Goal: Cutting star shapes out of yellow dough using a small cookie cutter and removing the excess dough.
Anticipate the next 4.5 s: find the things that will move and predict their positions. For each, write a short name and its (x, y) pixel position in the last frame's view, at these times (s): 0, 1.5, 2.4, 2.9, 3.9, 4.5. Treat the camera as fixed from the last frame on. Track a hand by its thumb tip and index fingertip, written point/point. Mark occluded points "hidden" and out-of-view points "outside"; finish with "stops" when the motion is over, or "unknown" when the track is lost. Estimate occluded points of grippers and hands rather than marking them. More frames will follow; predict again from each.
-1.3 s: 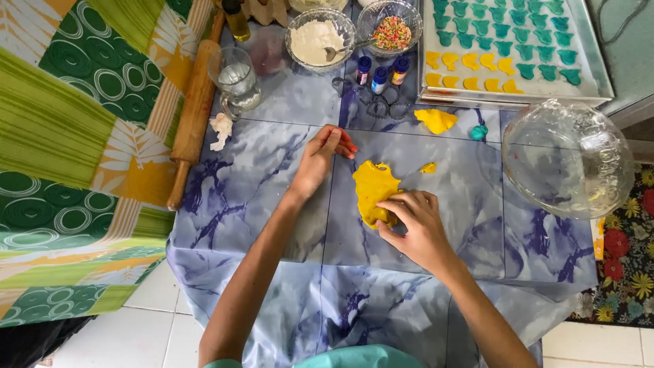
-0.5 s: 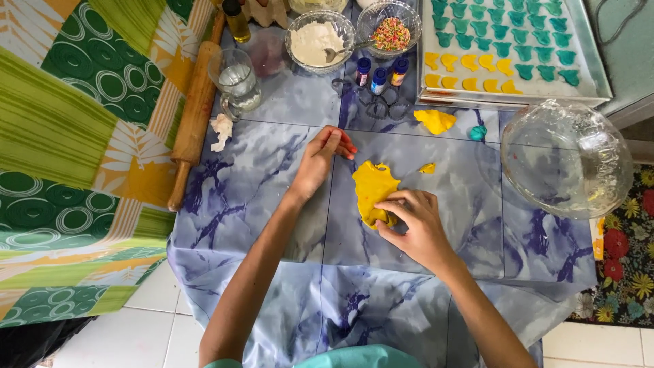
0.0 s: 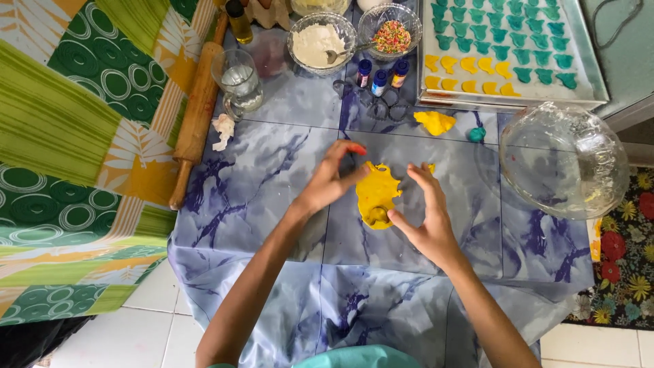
left hand: (369, 170)/(366, 152) (378, 219)/(368, 148) (379, 213)/(364, 146) (380, 208)/(362, 147) (381, 207)/(367, 148) (379, 220)/(371, 152)
right hand: (389, 212)/(407, 171) (380, 214)/(404, 161) (378, 206)/(398, 159) (376, 201)/(409, 156) stops

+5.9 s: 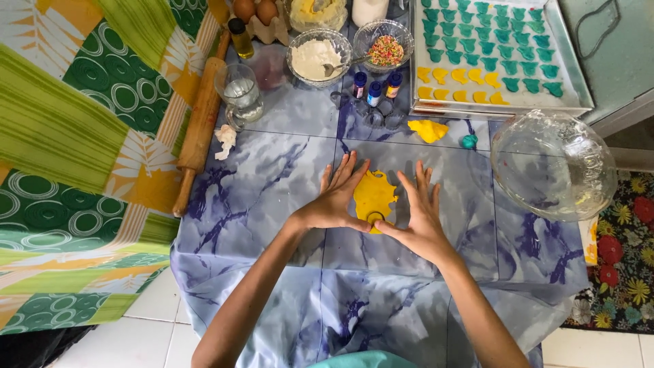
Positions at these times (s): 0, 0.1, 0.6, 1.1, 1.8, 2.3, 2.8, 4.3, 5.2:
left hand: (378, 233)/(370, 161) (378, 231)/(369, 160) (377, 220)/(368, 160) (377, 216)/(366, 160) (368, 226)/(369, 163) (370, 231)/(373, 167) (372, 235)/(386, 192) (372, 235)/(381, 212) (372, 231)/(382, 217)
right hand: (373, 225)/(398, 170) (375, 223)/(398, 170) (380, 214)/(402, 168) (378, 210)/(402, 168) (383, 211)/(403, 171) (380, 224)/(395, 179) (387, 229)/(390, 221) (389, 231)/(389, 227) (375, 234)/(379, 232)

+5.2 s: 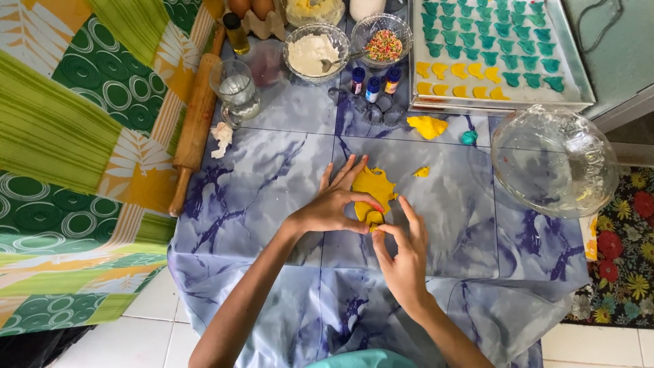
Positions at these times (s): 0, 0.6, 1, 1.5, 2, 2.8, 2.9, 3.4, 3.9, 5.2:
left hand: (371, 229)/(381, 215) (369, 231)/(383, 211) (363, 227)/(380, 208) (364, 244)/(369, 218) (364, 222)/(359, 208) (369, 235)/(363, 207) (368, 233)/(364, 208) (365, 227)/(365, 218) (359, 218)/(356, 213) (352, 204)/(347, 205)
right hand: (375, 233)/(378, 230) (369, 248)/(368, 244) (371, 251)/(369, 245) (366, 232)/(352, 219) (375, 228)/(373, 207) stops

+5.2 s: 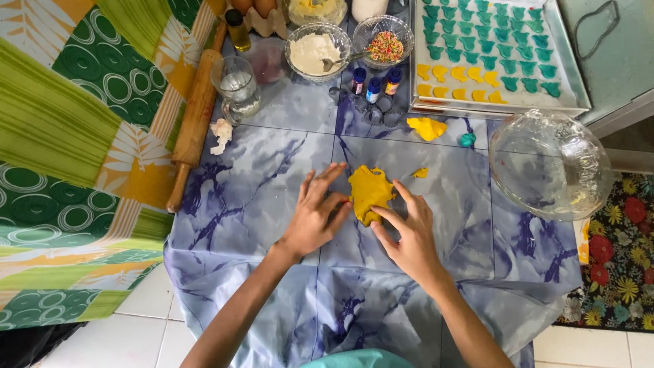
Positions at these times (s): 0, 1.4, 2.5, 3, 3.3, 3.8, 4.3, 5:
small metal cookie cutter: (373, 217) (374, 217) (404, 206) hidden hidden hidden hidden (405, 199)
left hand: (351, 203)/(346, 205) (337, 181)/(332, 178) (361, 218)/(363, 218) (361, 215)/(365, 213) (364, 209)/(365, 207) (370, 210)/(367, 205) (369, 212)/(366, 207) (368, 223)/(359, 220)
right hand: (373, 223)/(372, 207) (373, 222)/(371, 208) (399, 209)/(403, 192) (370, 230)/(378, 211) (370, 216)/(375, 212) (371, 212)/(376, 211) (374, 219)/(380, 210) (415, 210)/(407, 190)

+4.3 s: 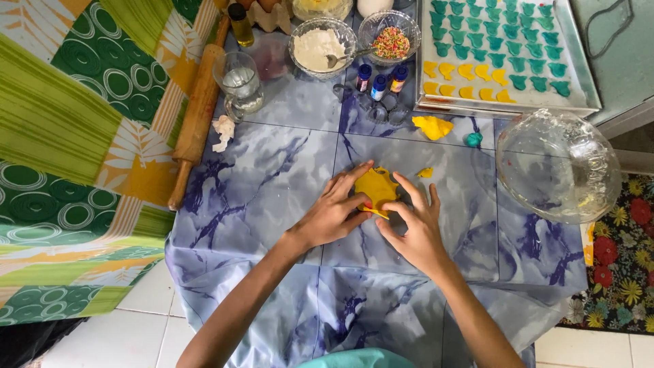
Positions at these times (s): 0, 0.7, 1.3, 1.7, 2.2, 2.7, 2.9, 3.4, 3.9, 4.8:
small metal cookie cutter: hidden (409, 199) (409, 199) (396, 218) (384, 218) (383, 218) (384, 218) (384, 218) (397, 217) hidden
left hand: (372, 212)/(369, 207) (371, 223)/(361, 220) (351, 203)/(357, 213) (344, 194)/(360, 204) (343, 193)/(361, 202) (343, 192)/(362, 202) (344, 193)/(362, 201) (371, 229)/(372, 211) (370, 226)/(381, 211) (367, 221)/(379, 213)
right hand: (377, 219)/(383, 210) (419, 211)/(411, 190) (409, 206)/(416, 186) (391, 224)/(390, 208) (377, 225)/(377, 208) (377, 224)/(376, 207) (377, 224)/(376, 207) (377, 225)/(377, 207) (401, 223)/(392, 207) (383, 226)/(383, 216)

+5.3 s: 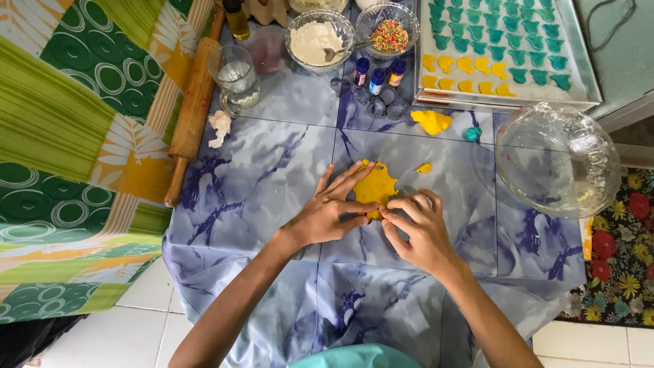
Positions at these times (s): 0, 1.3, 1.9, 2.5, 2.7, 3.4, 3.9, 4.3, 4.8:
left hand: (369, 219)/(378, 212) (373, 214)/(361, 150) (367, 196)/(356, 149) (361, 226)/(377, 179) (365, 225)/(377, 179) (364, 211)/(371, 211) (365, 204)/(367, 202) (370, 208)/(370, 199) (371, 204)/(369, 197)
right hand: (384, 220)/(382, 218) (380, 228)/(370, 206) (375, 224)/(373, 202) (373, 220)/(373, 206) (376, 218)/(375, 203) (411, 197)/(416, 182) (370, 223)/(376, 206) (377, 206)/(380, 205) (373, 207)/(380, 205)

